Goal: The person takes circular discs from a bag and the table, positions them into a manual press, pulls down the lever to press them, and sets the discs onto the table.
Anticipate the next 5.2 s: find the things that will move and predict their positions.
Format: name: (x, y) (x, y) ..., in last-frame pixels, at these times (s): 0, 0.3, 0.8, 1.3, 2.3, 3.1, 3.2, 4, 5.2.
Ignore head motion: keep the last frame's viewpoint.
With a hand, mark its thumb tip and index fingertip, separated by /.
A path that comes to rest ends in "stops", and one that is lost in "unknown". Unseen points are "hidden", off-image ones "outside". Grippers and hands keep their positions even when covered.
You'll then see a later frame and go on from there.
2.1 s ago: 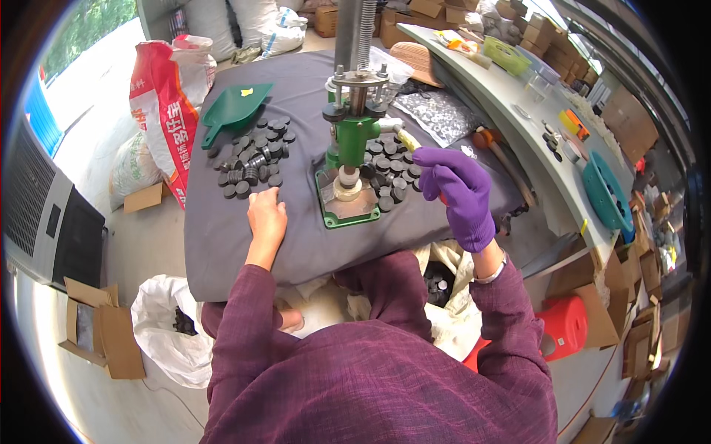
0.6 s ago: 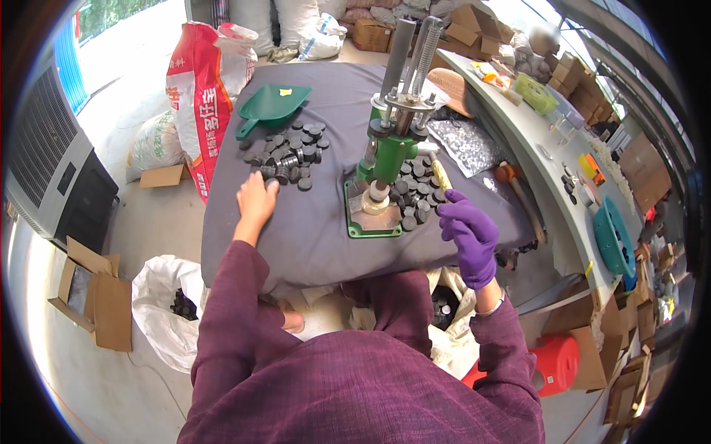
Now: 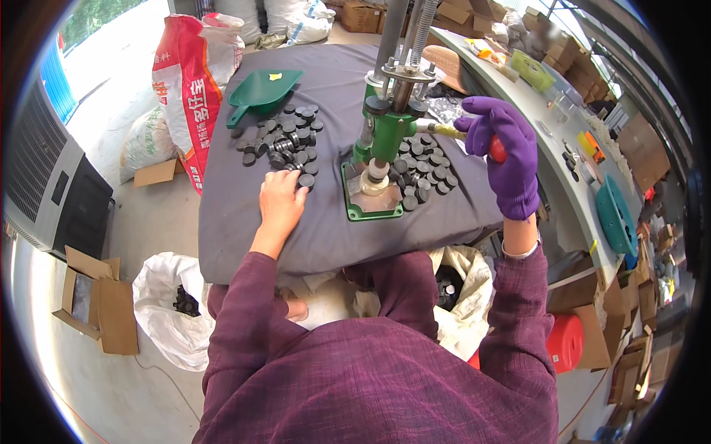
press lever with red knob: (450, 131) (449, 130) (451, 131) (449, 132) (445, 147) (445, 143) (444, 142) (446, 132) (449, 100)
black disc: (306, 181) (308, 177) (347, 189) (373, 179) (374, 180) (374, 180) (374, 180) (374, 180) hidden
black disc: hidden hidden hidden hidden (285, 166) (357, 186) (358, 185) (373, 179) (379, 175)
left hand: (303, 189)/(296, 172) (312, 191)/(310, 177) (345, 200)/(332, 169) (372, 189)/(354, 152) (296, 175)/(286, 164) (366, 191)/(354, 176) (367, 191)/(355, 177) (376, 185)/(358, 156) (404, 229)/(407, 219)
right hand: (499, 111)/(466, 104) (497, 109)/(466, 101) (502, 107)/(465, 99) (505, 113)/(467, 104) (476, 164)/(457, 154) (483, 158)/(459, 149) (482, 158)/(458, 149) (492, 118)/(461, 113) (483, 44)/(460, 40)

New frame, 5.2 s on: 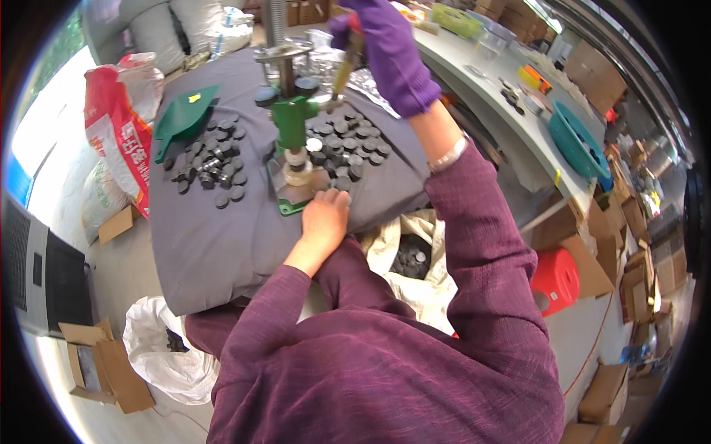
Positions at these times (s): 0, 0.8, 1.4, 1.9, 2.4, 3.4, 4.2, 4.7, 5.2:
shiny silver disc: (314, 144) (314, 144) (314, 144) (314, 144) (314, 144) (314, 144) (340, 145) hidden hidden
left hand: (345, 210)/(344, 199) (338, 208)/(339, 194) (386, 281)/(388, 274) (377, 281)/(375, 267) (371, 281)/(367, 273) (339, 202)/(342, 183) (354, 169)/(344, 146) (343, 177)/(341, 160) (256, 189)/(243, 186)
right hand: outside/(337, 3) (346, 274)/(347, 261) (421, 297)/(425, 295) (425, 300)/(431, 295) (406, 274)/(406, 264) (342, 176)/(351, 145) (364, 155)/(364, 143) stops

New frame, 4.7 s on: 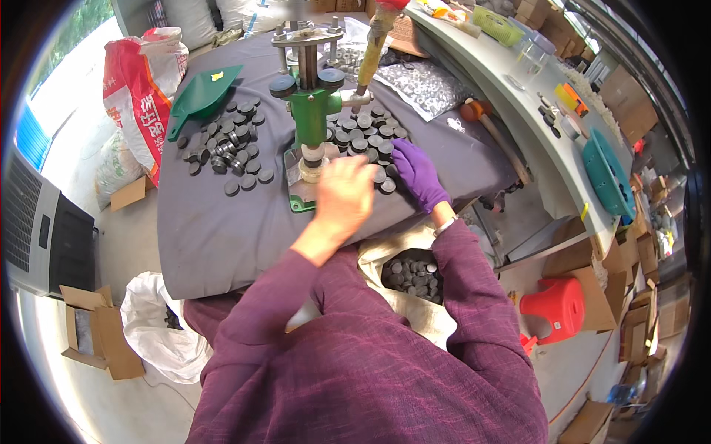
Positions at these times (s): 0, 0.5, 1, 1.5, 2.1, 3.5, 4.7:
bunch of black discs: (378, 161) (378, 161) (378, 161) (389, 169) (430, 214) hidden hidden
bunch of black discs: hidden (362, 131) (362, 131) (362, 131) (362, 131) (383, 123) (378, 141)
left hand: (362, 179)/(362, 162) (270, 178)/(256, 174) (371, 188)/(359, 172) (378, 184)/(371, 167) (435, 236)/(428, 204) (368, 213)/(368, 203) (382, 191)/(376, 157)
right hand: (393, 156)/(393, 142) (389, 154)/(390, 140) (391, 149)/(388, 136) (382, 150)/(382, 136) (434, 212)/(430, 201) (329, 139)/(329, 137) (387, 109)/(386, 101)

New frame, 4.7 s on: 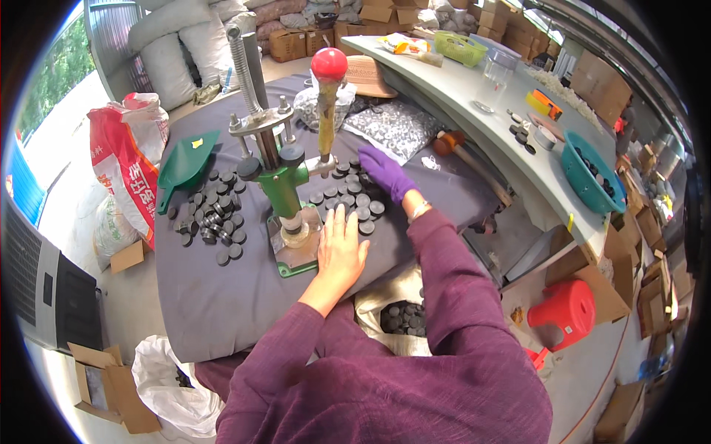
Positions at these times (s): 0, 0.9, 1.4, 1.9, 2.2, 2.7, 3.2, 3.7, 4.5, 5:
bunch of black discs: (359, 198) (398, 241) (431, 308) hidden hidden hidden hidden hidden hidden hidden
bunch of black discs: hidden (342, 192) (342, 192) (342, 192) (351, 173) (355, 214) (353, 216) (366, 222) (436, 315) hidden
left hand: (369, 244)/(359, 213) (407, 264)/(395, 231) (424, 299)/(427, 287) (370, 275)/(363, 252) (373, 276)/(367, 255) (374, 278)/(367, 256) (371, 274)/(365, 251) (364, 214)/(344, 194) (431, 292)/(433, 272) (344, 316)/(348, 310)
right hand: (365, 162)/(364, 152) (399, 223)/(394, 217) (455, 271)/(451, 264) (341, 207)/(346, 185) (315, 203)/(309, 196) (333, 171)/(333, 157) (349, 194)/(346, 186) (361, 196)/(354, 185) (452, 280)/(446, 271) (428, 275)/(433, 261)

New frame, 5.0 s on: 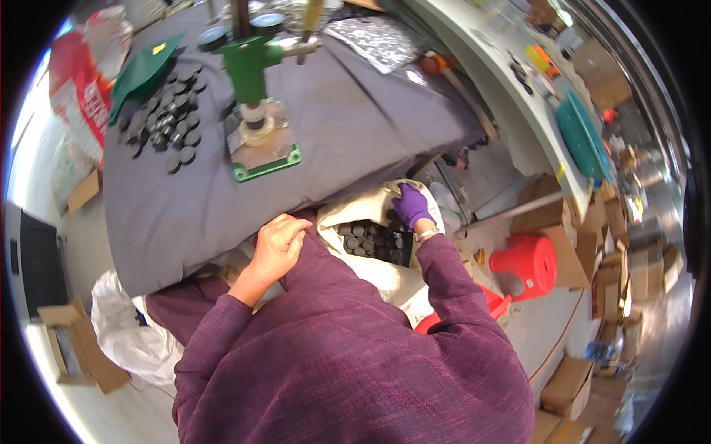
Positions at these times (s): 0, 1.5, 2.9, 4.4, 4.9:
cream sack of discs: (378, 241) (392, 237) (387, 256) (404, 265) (403, 257)
left hand: (304, 233)/(309, 225) (301, 247)/(308, 239) (334, 236)/(336, 234) (339, 227)/(348, 222) (340, 231)/(347, 225)
right hand: (393, 197)/(399, 183) (341, 239)/(335, 227) (384, 308)/(386, 307) (383, 269)/(385, 262) (372, 263)/(373, 256)

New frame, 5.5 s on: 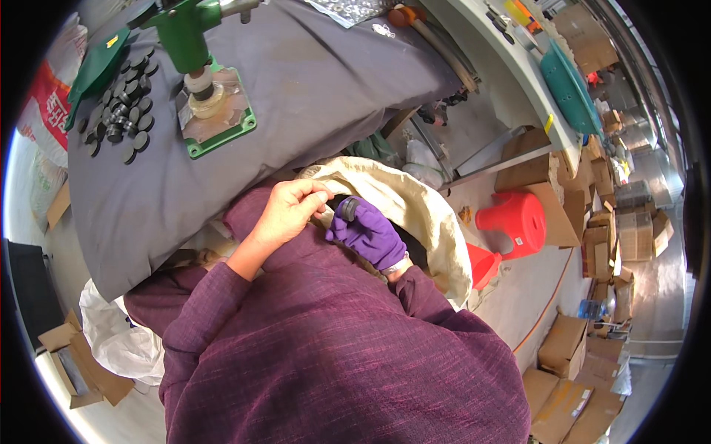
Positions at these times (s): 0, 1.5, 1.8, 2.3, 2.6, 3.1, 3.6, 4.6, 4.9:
black disc: (347, 208) (286, 231) (273, 224) (255, 228) (217, 260) hidden hidden hidden hidden
left hand: (325, 194)/(330, 198) (279, 229)/(269, 247) (255, 221)/(263, 222) (256, 239)/(253, 230) (218, 270)/(206, 248) outside outside outside outside
right hand: (358, 210)/(342, 211) (292, 224)/(283, 235) (286, 212)/(269, 222) (261, 229)/(257, 206) (242, 254)/(233, 194) (232, 247)/(220, 224) (235, 243)/(225, 223) stops

